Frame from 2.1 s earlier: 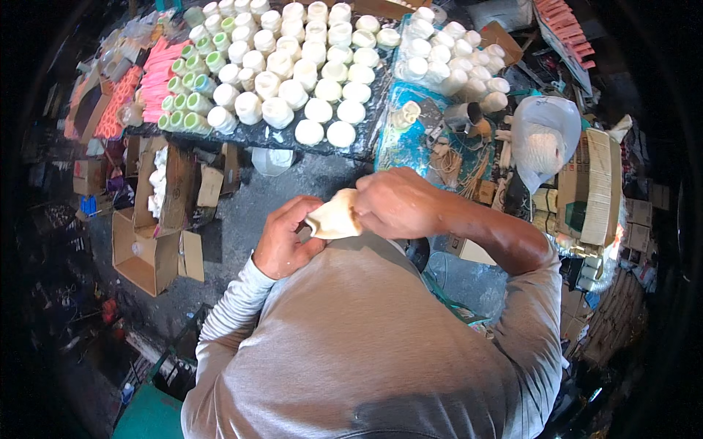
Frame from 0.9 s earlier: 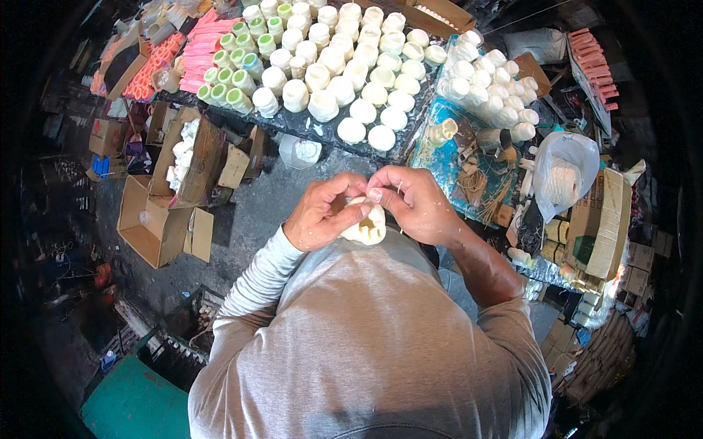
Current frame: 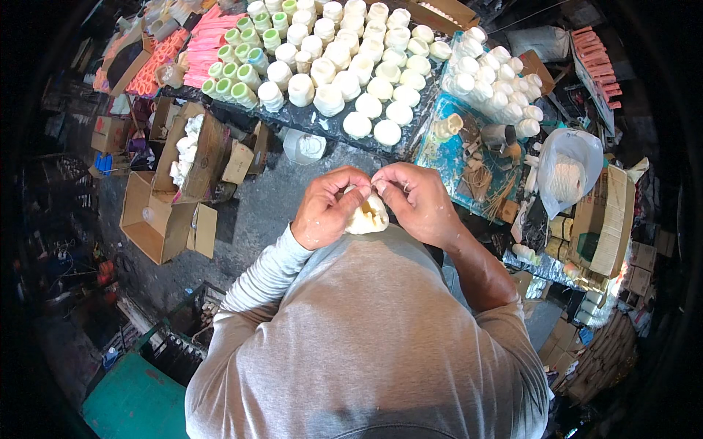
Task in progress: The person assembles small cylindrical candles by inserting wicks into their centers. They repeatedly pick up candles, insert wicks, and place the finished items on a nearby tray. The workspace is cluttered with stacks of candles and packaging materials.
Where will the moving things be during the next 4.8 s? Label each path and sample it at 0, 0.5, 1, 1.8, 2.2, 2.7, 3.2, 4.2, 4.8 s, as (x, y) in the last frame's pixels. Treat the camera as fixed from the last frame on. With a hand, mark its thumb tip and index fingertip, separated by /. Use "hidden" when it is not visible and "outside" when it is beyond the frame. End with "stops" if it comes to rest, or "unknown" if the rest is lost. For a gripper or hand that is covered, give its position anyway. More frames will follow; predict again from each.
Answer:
cream rubber candle mold: (367, 216) (362, 210) (361, 206) (363, 204) (364, 204) (371, 211) (344, 170) (312, 108) (323, 103)
white wick string: hidden (370, 184) (369, 179) (372, 175) (371, 171) (382, 172) (373, 167) (354, 159) (343, 128)
left hand: (365, 189)/(370, 188) (362, 183)/(367, 183) (362, 180)/(367, 181) (368, 178)/(371, 183) (370, 176)/(373, 182) (372, 176)/(373, 183) (328, 131)/(334, 132) (285, 86)/(299, 79) (297, 84)/(316, 77)
right hand: (381, 185)/(378, 182) (389, 179)/(378, 175) (380, 173)/(373, 173) (373, 171)/(372, 169) (375, 172)/(372, 164) (392, 159)/(391, 160) (360, 189)/(349, 171) (382, 189)/(376, 188) (362, 161)/(354, 153)

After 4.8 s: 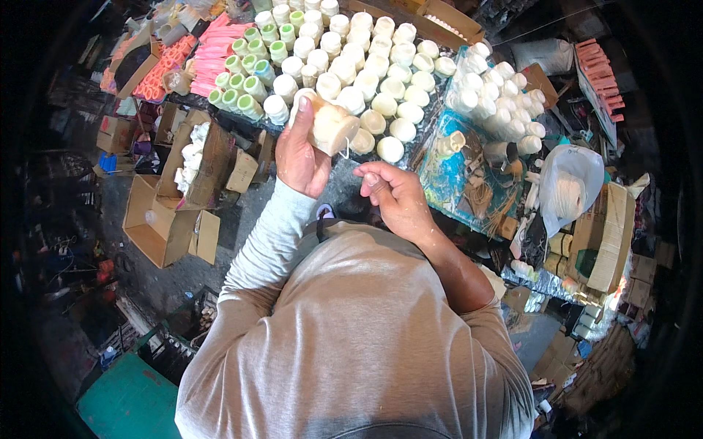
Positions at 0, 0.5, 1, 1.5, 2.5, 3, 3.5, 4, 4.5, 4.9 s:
cream rubber candle mold: (327, 124) (342, 133) (351, 124) (390, 200) (388, 198) (404, 175) (423, 185) (434, 209) (450, 118) (441, 124)
white wick string: (346, 149) (363, 163) (376, 171) hidden hidden (445, 178) (449, 201) hidden hidden hidden
left hand: (302, 105)/(321, 97) (331, 128)/(335, 105) (369, 157)/(329, 104) (376, 222)/(390, 183) (376, 207)/(395, 169) (402, 201)/(386, 151) (407, 203)/(406, 171) (424, 229)/(430, 205) (446, 130)/(448, 115) (428, 124)/(434, 114)
right hand: (364, 181)/(356, 173) (369, 163)/(370, 160) (362, 210)/(373, 200) (419, 193)/(411, 179) (399, 207)/(399, 204) (433, 179)/(434, 175) (439, 195)/(441, 191) (445, 210)/(442, 208) (461, 168)/(462, 172) (508, 164)/(511, 169)

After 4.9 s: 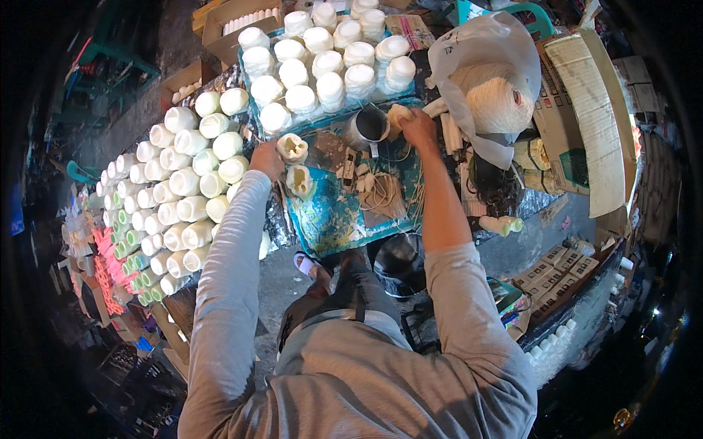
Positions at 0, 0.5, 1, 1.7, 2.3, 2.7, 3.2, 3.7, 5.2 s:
cream rubber candle mold: (399, 119) (433, 147) (253, 361) (203, 382) (210, 381) (218, 376) (227, 381) (238, 385) (223, 380)
left hand: (280, 160)/(279, 141) (331, 228)/(317, 198) (285, 348)/(232, 333) (211, 361)/(192, 362) (220, 359)/(196, 362) (226, 355)/(201, 356) (232, 358)/(218, 352) (284, 396)/(252, 350) (251, 359)/(226, 353)
right hand: (399, 113)/(409, 112) (440, 162)/(447, 154) (293, 331)/(270, 312) (231, 399)/(212, 398) (230, 384)/(214, 382) (231, 369)/(219, 369) (250, 351)/(235, 325) (268, 370)/(251, 348) (231, 371)/(225, 374)

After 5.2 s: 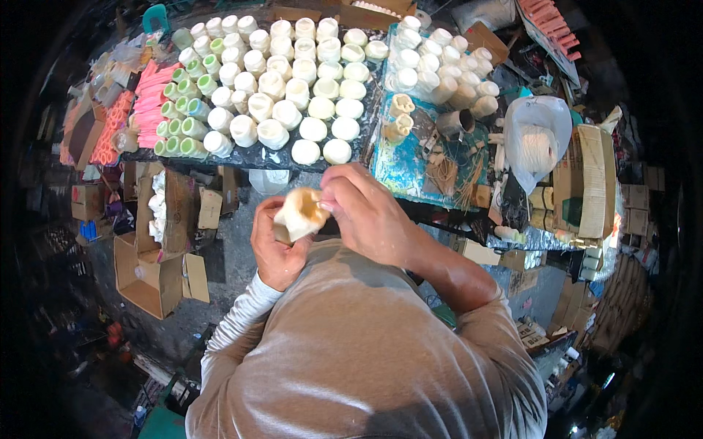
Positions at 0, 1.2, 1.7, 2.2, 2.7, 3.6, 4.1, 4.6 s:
cream rubber candle mold: (301, 214) (313, 234) (316, 225) (317, 227) (315, 227) (323, 232) (365, 213) (373, 215)
white wick string: hidden hidden hidden (416, 109) (418, 108) (423, 105) (399, 160) (366, 167)
left hand: (308, 230)/(290, 207) (307, 222)/(310, 219) (312, 217)/(313, 209) (313, 216)/(310, 211) (314, 214)/(312, 211) (321, 221)/(323, 213) (367, 200)/(371, 193) (376, 194)/(378, 195)
right hand: (333, 200)/(333, 195) (425, 110)/(426, 108) (404, 117)/(406, 113) (417, 105)/(420, 106) (415, 122)/(414, 124) (432, 94)/(431, 94) (408, 134)/(405, 136) (497, 161)/(502, 164)

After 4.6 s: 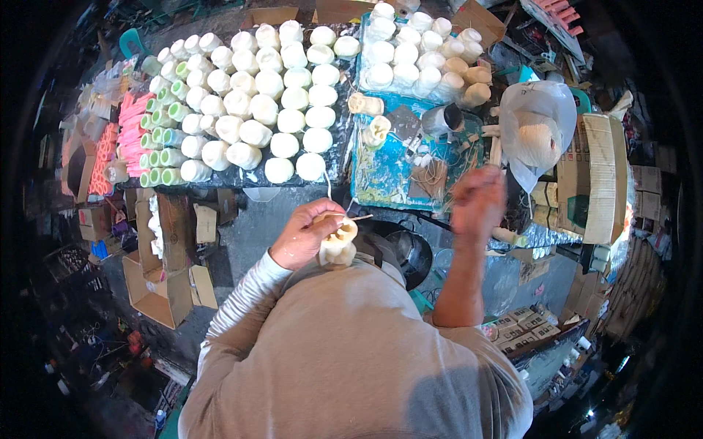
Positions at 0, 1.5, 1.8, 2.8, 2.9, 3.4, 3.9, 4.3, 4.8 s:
cream rubber candle mold: (338, 243) (324, 255) (314, 251) (275, 262) (274, 264) (271, 268) (252, 236) (244, 224) (210, 208)
white wick string: (328, 191) (340, 201) (324, 196) (273, 216) (272, 217) (266, 230) (270, 227) (273, 225) (276, 223)
left hand: (340, 220)/(344, 219) (324, 227)/(327, 221) (310, 223)/(315, 218) (265, 229)/(269, 228) (266, 231)/(269, 230) (268, 233)/(273, 236) (223, 197)/(233, 203) (241, 216)/(215, 181) (195, 200)/(198, 183)
right hand: (480, 171)/(487, 174) (334, 217)/(333, 216) (323, 213)/(323, 213) (282, 213)/(279, 212) (280, 216)/(277, 214) (265, 234)/(259, 231) (298, 213)/(297, 206) (275, 228)/(272, 230) (322, 244)/(327, 248)

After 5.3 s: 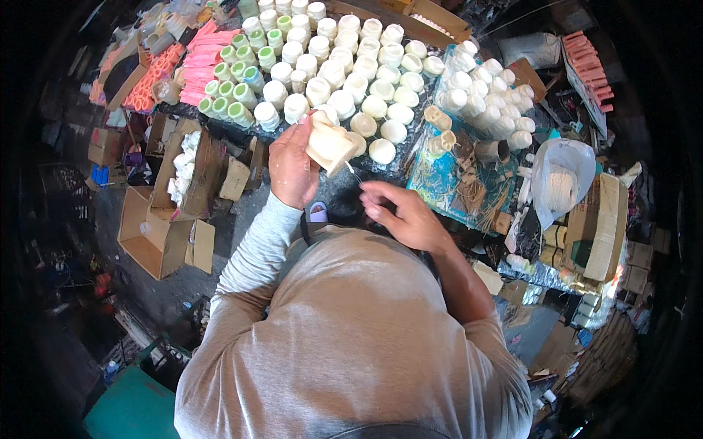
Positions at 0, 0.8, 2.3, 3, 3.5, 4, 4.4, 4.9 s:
cream rubber candle mold: (331, 146) (341, 143) (433, 192) (466, 180) (466, 119) (459, 129) stops
white wick string: (351, 170) (348, 179) (430, 224) hidden hidden hidden hidden hidden
left hand: (301, 118)/(319, 112) (318, 112)/(329, 107) (426, 177)/(431, 173) (469, 187)/(476, 163) (456, 126)/(471, 110) (448, 142)/(464, 123) (449, 170)/(453, 152) (341, 183)/(346, 167)
right hand: (372, 206)/(366, 193) (368, 180)/(368, 174) (431, 201)/(425, 178) (467, 183)/(451, 175) (434, 143)/(434, 139) (451, 159)/(451, 157) (462, 181)/(460, 181) (394, 193)/(397, 200)

